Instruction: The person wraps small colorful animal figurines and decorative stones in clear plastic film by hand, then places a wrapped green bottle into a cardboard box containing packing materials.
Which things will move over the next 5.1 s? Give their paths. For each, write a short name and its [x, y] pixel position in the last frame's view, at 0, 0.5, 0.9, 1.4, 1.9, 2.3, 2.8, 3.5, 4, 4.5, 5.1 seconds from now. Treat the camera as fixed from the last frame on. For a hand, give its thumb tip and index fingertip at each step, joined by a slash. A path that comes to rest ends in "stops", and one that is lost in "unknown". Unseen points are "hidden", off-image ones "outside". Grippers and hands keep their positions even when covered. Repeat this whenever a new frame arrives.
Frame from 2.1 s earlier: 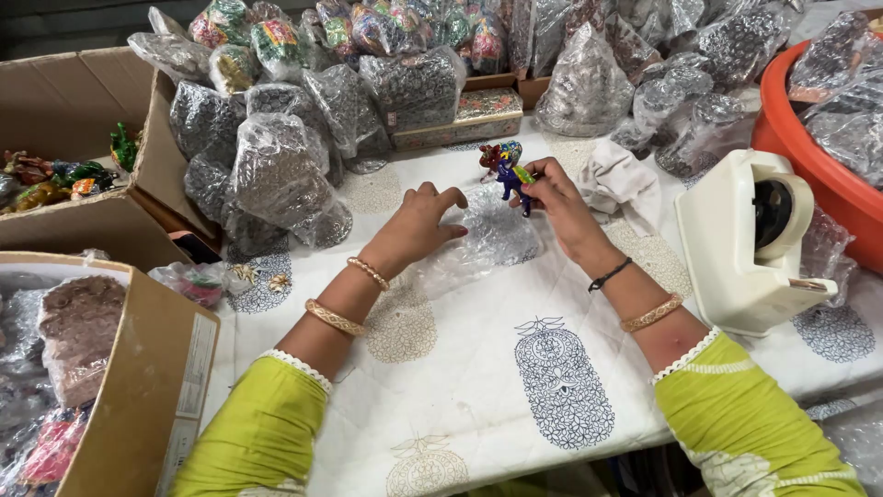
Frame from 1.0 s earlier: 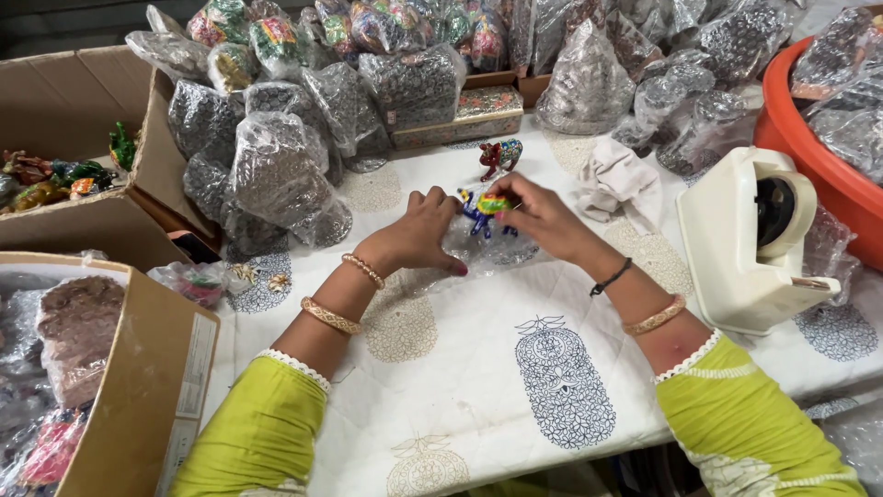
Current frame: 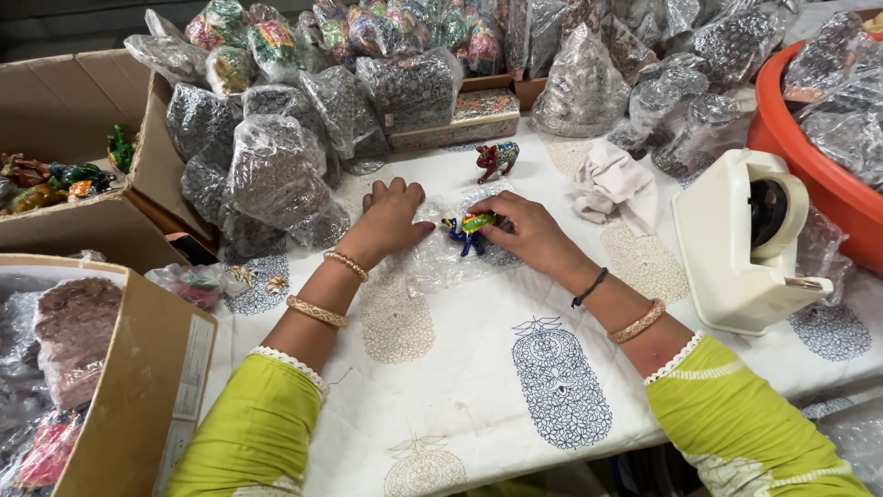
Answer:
clear bubble wrap sheet: [453, 251] [449, 247] [448, 246] [462, 248] [467, 245] [470, 245] [486, 238] [486, 245] [485, 250] [490, 255] [480, 252]
left hand: [432, 232]/[417, 205] [441, 197]/[431, 194] [434, 192]/[424, 189] [465, 212]/[463, 207] [451, 222]/[457, 200] [467, 234]/[466, 196] [467, 236]/[470, 213] [468, 235]/[469, 227] [470, 238]/[473, 216] [462, 233]/[479, 224] [466, 234]/[489, 218]
right hand: [483, 231]/[474, 211] [482, 232]/[469, 211] [482, 230]/[470, 212] [481, 228]/[482, 185] [484, 235]/[472, 217] [486, 236]/[479, 226] [498, 219]/[483, 180] [488, 222]/[483, 213] [496, 229]/[487, 201] [495, 231]/[497, 203] [490, 237]/[497, 213]

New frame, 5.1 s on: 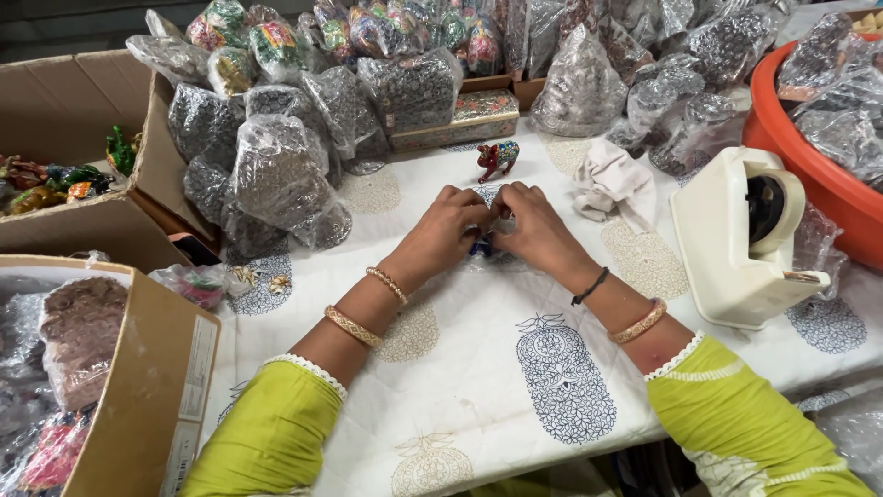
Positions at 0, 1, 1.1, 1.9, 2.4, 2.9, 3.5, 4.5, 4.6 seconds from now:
clear bubble wrap sheet: [484, 251] [461, 243] [462, 246] [486, 247] [502, 251] [488, 246] [504, 249] stops
left hand: [471, 234]/[494, 217] [458, 217]/[471, 202] [429, 221]/[449, 208] [487, 226]/[489, 205] [479, 234]/[491, 209] [470, 232]/[469, 214] [488, 242]/[487, 230] [495, 251]/[493, 202] [494, 252]/[496, 210]
right hand: [494, 237]/[501, 212] [489, 238]/[490, 227] [490, 238]/[493, 229] [488, 236]/[502, 213] [492, 232]/[496, 216] [490, 239]/[495, 216] [506, 227]/[502, 213] [496, 239]/[493, 204] [496, 240]/[504, 207]

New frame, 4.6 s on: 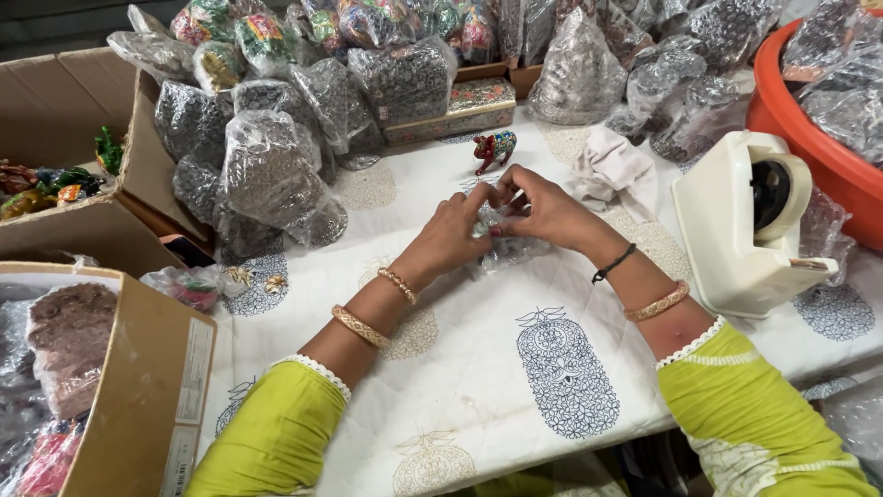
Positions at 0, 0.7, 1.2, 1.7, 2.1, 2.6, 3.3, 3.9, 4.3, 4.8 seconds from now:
blue painted elephant figurine: [495, 233] [493, 234] [490, 233] hidden hidden hidden hidden [487, 215] stops
clear bubble wrap sheet: [501, 242] [493, 241] [490, 240] [490, 239] [487, 236] [494, 242] [489, 242] [487, 219] stops
left hand: [492, 243]/[493, 200] [483, 236]/[485, 219] [483, 239]/[485, 221] [487, 240]/[500, 179] [490, 250]/[501, 221] [487, 247]/[508, 183] [490, 240]/[500, 221] [489, 234]/[483, 190] stops
right hand: [493, 231]/[501, 197] [513, 242]/[496, 220] [499, 241]/[501, 220] [492, 248]/[485, 191] [487, 253]/[496, 200] [508, 241]/[496, 199] [499, 249]/[497, 192] [490, 239]/[493, 191] [492, 240]/[489, 194] [496, 248]/[483, 191]

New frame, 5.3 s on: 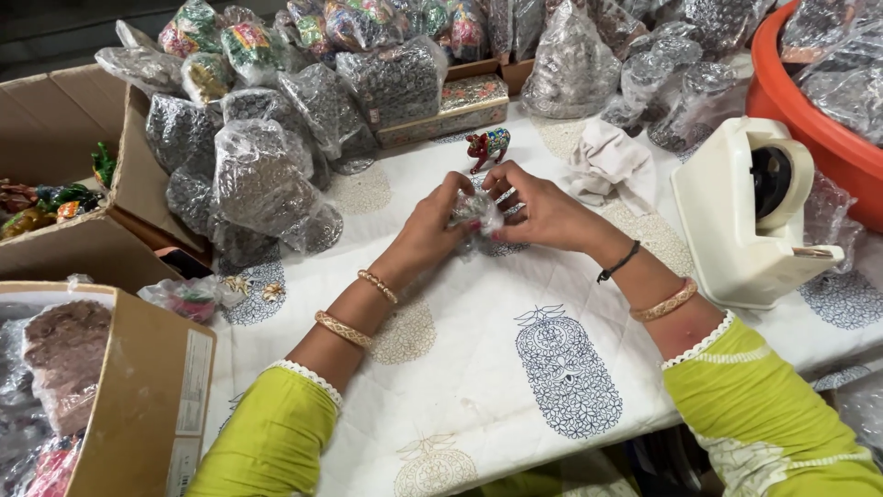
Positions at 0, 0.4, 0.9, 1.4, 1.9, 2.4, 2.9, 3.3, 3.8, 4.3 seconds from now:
blue painted elephant figurine: [473, 211] [468, 209] [463, 207] [464, 204] [460, 203] [461, 204] [453, 201] [456, 205] [468, 207] [469, 208]
clear bubble wrap sheet: [479, 215] [476, 213] [477, 211] [475, 204] [471, 202] [468, 205] [460, 205] [460, 207] [470, 209] [470, 209]
left hand: [475, 226]/[469, 189] [477, 217]/[461, 187] [472, 215]/[455, 187] [471, 214]/[457, 182] [468, 213]/[450, 182] [476, 212]/[455, 184] [465, 209]/[449, 182] [468, 217]/[456, 185] [481, 224]/[464, 189] [472, 228]/[464, 190]
right hand: [490, 235]/[487, 189] [493, 227]/[502, 196] [496, 219]/[500, 187] [484, 214]/[495, 197] [491, 212]/[499, 197] [492, 217]/[495, 208] [486, 226]/[479, 209] [478, 226]/[485, 216] [477, 228]/[490, 192] [483, 228]/[479, 193]

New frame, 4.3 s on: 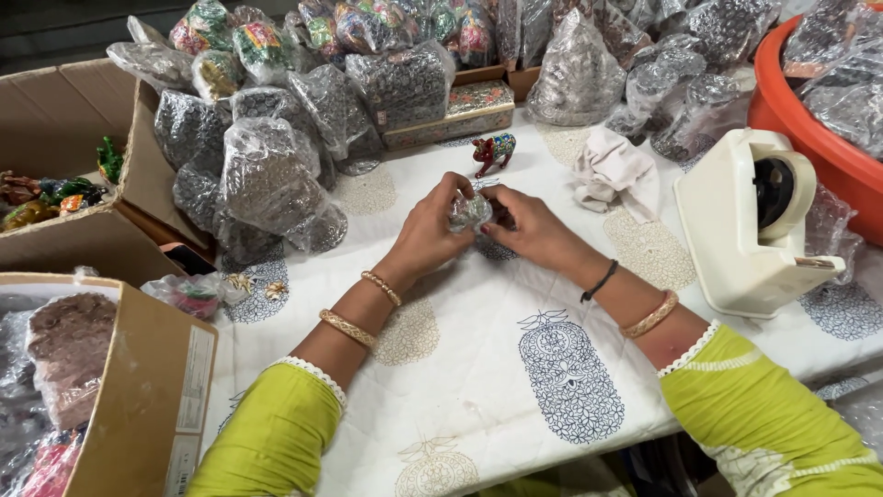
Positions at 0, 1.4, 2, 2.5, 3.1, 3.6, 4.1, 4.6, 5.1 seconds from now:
blue painted elephant figurine: [469, 211] [473, 198] [457, 185] [466, 190] [463, 197] [465, 196] [469, 198] [460, 196] [467, 200]
clear bubble wrap sheet: [470, 213] [475, 201] [461, 189] [475, 195] [470, 202] [473, 199] stops
left hand: [472, 231]/[465, 193] [478, 214]/[471, 177] [464, 181]/[456, 161] [473, 188]/[464, 166] [480, 199]/[467, 174] [480, 201]/[472, 169] [477, 196]/[478, 175] [470, 190]/[471, 176] [481, 197]/[484, 182]
right hand: [483, 231]/[479, 196] [489, 217]/[483, 179] [486, 226]/[479, 221] [482, 227]/[498, 164] [491, 210]/[490, 197] [480, 227]/[487, 179] [493, 199]/[504, 168] [509, 187]/[512, 164] [485, 214]/[497, 193]

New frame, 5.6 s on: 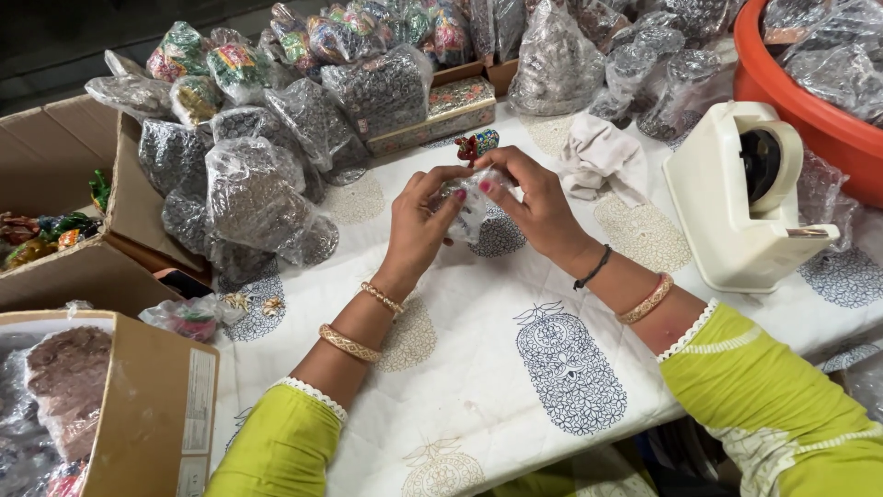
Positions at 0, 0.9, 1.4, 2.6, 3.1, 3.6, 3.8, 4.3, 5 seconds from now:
left hand: [465, 193]/[470, 173] [471, 197]/[468, 174] [473, 200]/[464, 177] [462, 196]/[457, 176] [457, 194]/[454, 168] [465, 201]/[460, 182] [453, 201]/[466, 176] [466, 211]/[464, 189] [470, 227]/[462, 186]
right hand: [481, 185]/[482, 166] [483, 188]/[481, 173] [474, 196]/[484, 170] [475, 205]/[479, 198] [477, 214]/[461, 196] [469, 210]/[476, 188] [474, 206]/[476, 186] stops

